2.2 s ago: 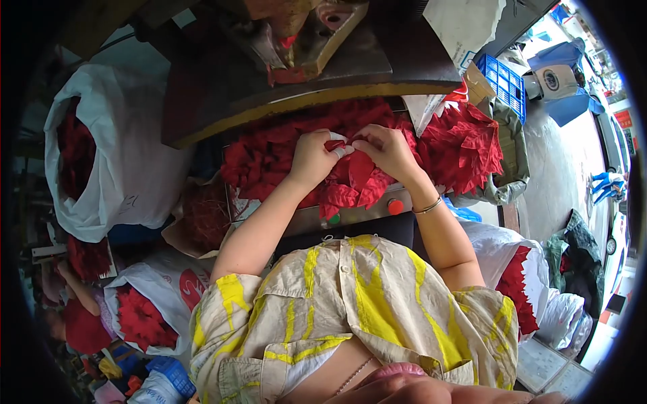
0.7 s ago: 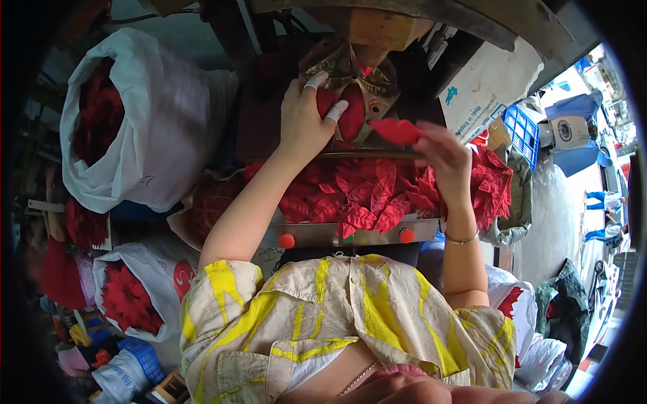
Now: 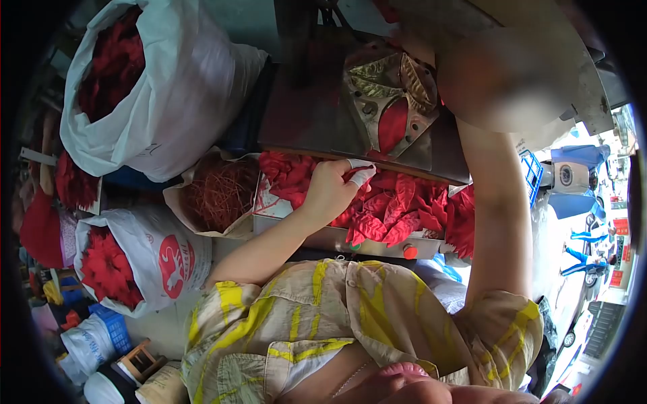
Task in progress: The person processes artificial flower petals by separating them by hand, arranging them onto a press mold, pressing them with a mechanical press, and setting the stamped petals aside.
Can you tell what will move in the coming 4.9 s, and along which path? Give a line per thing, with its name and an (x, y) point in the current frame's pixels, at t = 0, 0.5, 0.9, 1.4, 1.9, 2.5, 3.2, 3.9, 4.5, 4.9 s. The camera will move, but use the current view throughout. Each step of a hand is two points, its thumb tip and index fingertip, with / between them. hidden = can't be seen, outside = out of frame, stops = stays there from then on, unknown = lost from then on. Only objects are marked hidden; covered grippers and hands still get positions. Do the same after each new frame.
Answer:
red fabric petal: hidden (399, 168) (391, 49) (369, 63) (371, 70) stops
red fabric petal: hidden hidden hidden (317, 194) (329, 178) (337, 182) (333, 182) (324, 164) (362, 162) (375, 173)
left hand: (368, 173)/(371, 165) (330, 219)/(326, 207) (303, 213)/(304, 194) (316, 199)/(320, 200) (342, 192)/(341, 178) (353, 200)/(357, 189) (351, 203)/(351, 186) (337, 169)/(336, 159) (362, 168)/(372, 167) (373, 184)/(377, 178)
right hand: (396, 53)/(402, 46) (422, 158)/(428, 154) (404, 50)/(411, 43) (378, 61)/(386, 44) (342, 174)/(352, 165) (353, 188)/(359, 180) (350, 192)/(357, 183) (380, 85)/(383, 78) (430, 120)/(432, 119) (422, 67)/(420, 47)

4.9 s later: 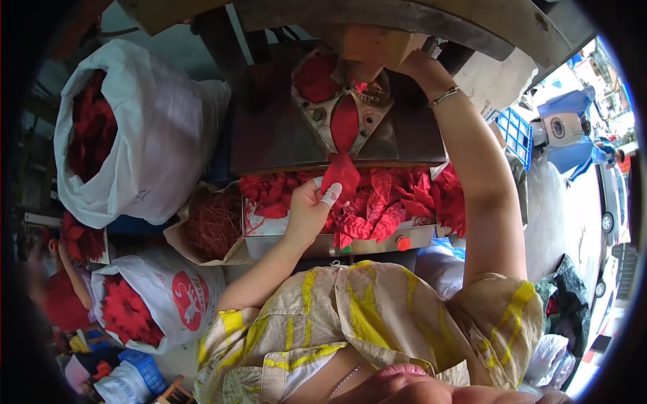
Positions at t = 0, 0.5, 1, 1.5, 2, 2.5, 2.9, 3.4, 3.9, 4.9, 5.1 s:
red fabric petal: (341, 175) (355, 170) (380, 98) (373, 91) (373, 86) (372, 82) (372, 82) (372, 82) hidden hidden hidden
sprig of embossed red petals: hidden hidden hidden hidden (329, 79) (443, 193) (404, 210) (401, 209) (437, 208) (469, 225) (485, 188)
left hand: (338, 185)/(343, 179) (351, 177)/(355, 170) (339, 103)/(342, 77) (320, 75)/(317, 74) (304, 99)/(299, 76) (344, 88)/(351, 66) (315, 227)/(310, 206) (313, 227)/(307, 207) (327, 226)/(327, 213) (275, 235)/(281, 234) (203, 231)/(196, 227)
right hand: (361, 60)/(354, 41) (367, 147)/(367, 142) (378, 84)/(373, 83) (373, 83)/(366, 76) (370, 24)/(364, 14) (441, 215)/(437, 212) (400, 225)/(403, 223) (398, 223)/(401, 221) (420, 216)/(413, 215) (478, 201)/(471, 200) (517, 155)/(512, 156)

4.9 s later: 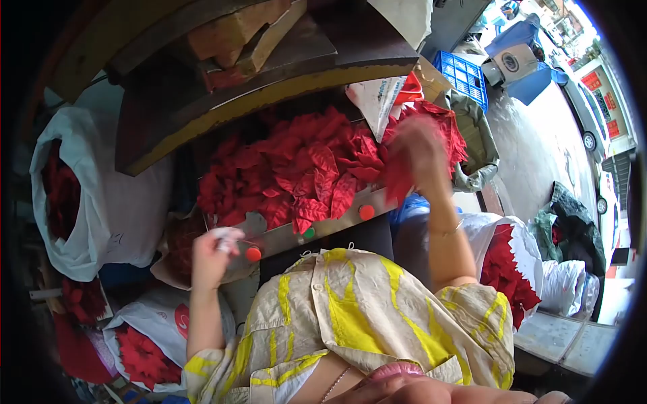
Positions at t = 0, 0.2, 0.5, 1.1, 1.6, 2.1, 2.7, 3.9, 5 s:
sprig of embossed red petals: (402, 167) (432, 132) (407, 145) (415, 143) (415, 143) (415, 143) (415, 143) hidden hidden
red fabric petal: hidden hidden hidden hidden hidden hidden (284, 223) (281, 177) (284, 168)
left hand: (230, 236)/(236, 235) (178, 256)/(171, 254) (197, 252)/(188, 247) (192, 239)/(172, 232) (217, 207)/(200, 188) (217, 222)/(211, 191) (293, 215)/(302, 218) (294, 176)/(289, 171) (299, 167)/(296, 163)
right hand: (410, 141)/(403, 142) (458, 89)/(455, 93) (426, 121)/(433, 114) (407, 129)/(406, 122) (346, 162)/(343, 158) (334, 175)/(332, 169) (305, 168)/(313, 156) (300, 159)/(311, 162) (305, 158)/(307, 155)

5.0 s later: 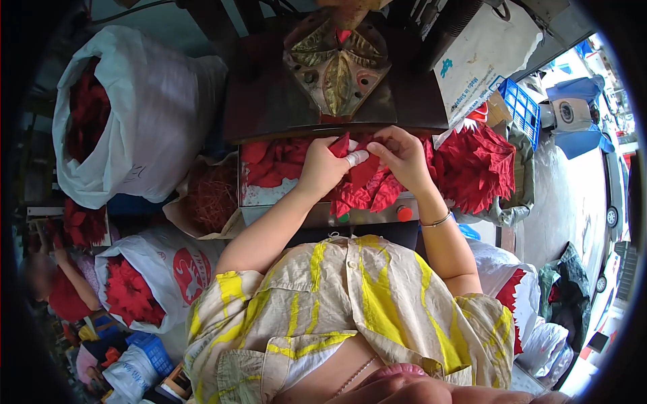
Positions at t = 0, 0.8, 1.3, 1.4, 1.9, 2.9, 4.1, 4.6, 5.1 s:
red fabric petal: (341, 146) (333, 77) (336, 84) stops
red fabric petal: (364, 168) (381, 150) (359, 162) (361, 162) (408, 84) hidden hidden hidden hidden
red fabric petal: hidden hidden hidden hidden hidden (288, 121) (292, 44) stops
red fabric petal: hidden hidden hidden hidden hidden hidden (303, 142) (284, 117) (295, 127)
left hand: (362, 152)/(359, 146) (327, 111)/(340, 89) (363, 165)/(359, 146) (362, 161)/(356, 143) (332, 79)/(310, 46) (317, 122)/(321, 116) (309, 138)/(323, 132) (295, 113)/(303, 107) (307, 120)/(311, 118)
right hand: (372, 145)/(374, 142) (400, 140)/(398, 133) (383, 153)/(369, 145) (387, 156)/(371, 149) (425, 102)/(424, 94) (309, 89)/(315, 80) (316, 45)/(321, 41) (318, 51)/(317, 46) (315, 56)/(315, 53)

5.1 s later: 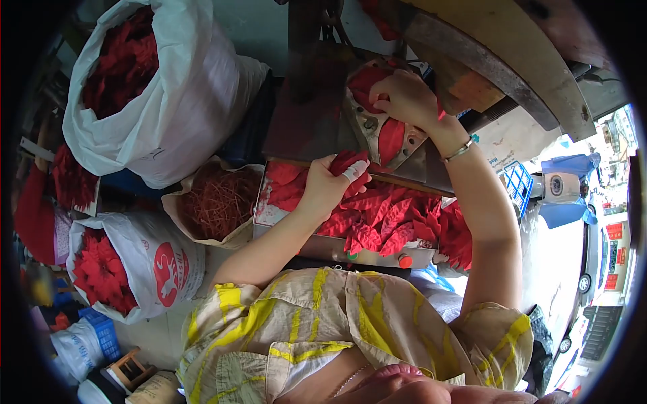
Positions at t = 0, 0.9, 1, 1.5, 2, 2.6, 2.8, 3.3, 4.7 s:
red fabric petal: (366, 86) (389, 90) (389, 90) (389, 90) (389, 90) (389, 90) (389, 90) (389, 90) hidden
red fabric petal: (349, 167) (377, 184) (377, 181) (439, 157) (433, 120) (428, 117) (428, 117) hidden hidden
sprig of embossed red petals: hidden hidden hidden hidden hidden (382, 65) (396, 78) (447, 158) (403, 223)
left hand: (364, 164)/(364, 162) (390, 186)/(392, 179) (389, 183)/(388, 177) (374, 138)/(380, 123) (398, 127)/(396, 106) (364, 78)/(352, 70) (362, 90)/(352, 82) (332, 192)/(344, 169) (370, 233)/(372, 222)
right hand: (379, 105)/(379, 102) (420, 86)/(422, 74) (421, 91)/(425, 80) (459, 146)/(455, 142) (435, 113)/(429, 108) (438, 96)/(434, 88) (427, 48)/(421, 40) (467, 197)/(464, 193) (424, 228)/(420, 228)

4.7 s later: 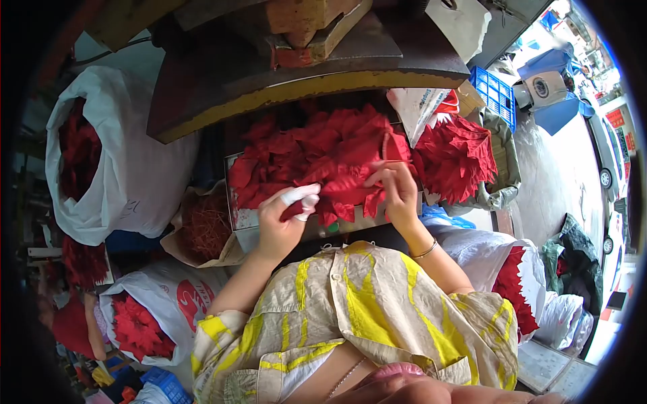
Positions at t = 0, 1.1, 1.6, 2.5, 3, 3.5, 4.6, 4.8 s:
sprig of embossed red petals: (354, 177) (490, 152) (453, 152) (444, 151) stops
red fabric petal: hidden hidden hidden hidden (287, 170) (309, 169) (320, 170) (307, 118)
red fabric petal: hidden hidden hidden hidden hidden hidden (346, 167) (364, 145)
left hand: (313, 199)/(312, 187) (313, 186)/(316, 185) (212, 235)/(209, 233) (324, 161)/(320, 148) (308, 170)/(307, 166) (329, 170)/(325, 162) (316, 161)/(311, 156) (306, 115)/(292, 109)
right hand: (380, 174)/(375, 175) (508, 135)/(501, 126) (452, 145)/(456, 141) (372, 179)/(375, 169) (352, 194)/(352, 177) (345, 162)/(344, 148) (362, 156)/(361, 149) (384, 150)/(375, 134)

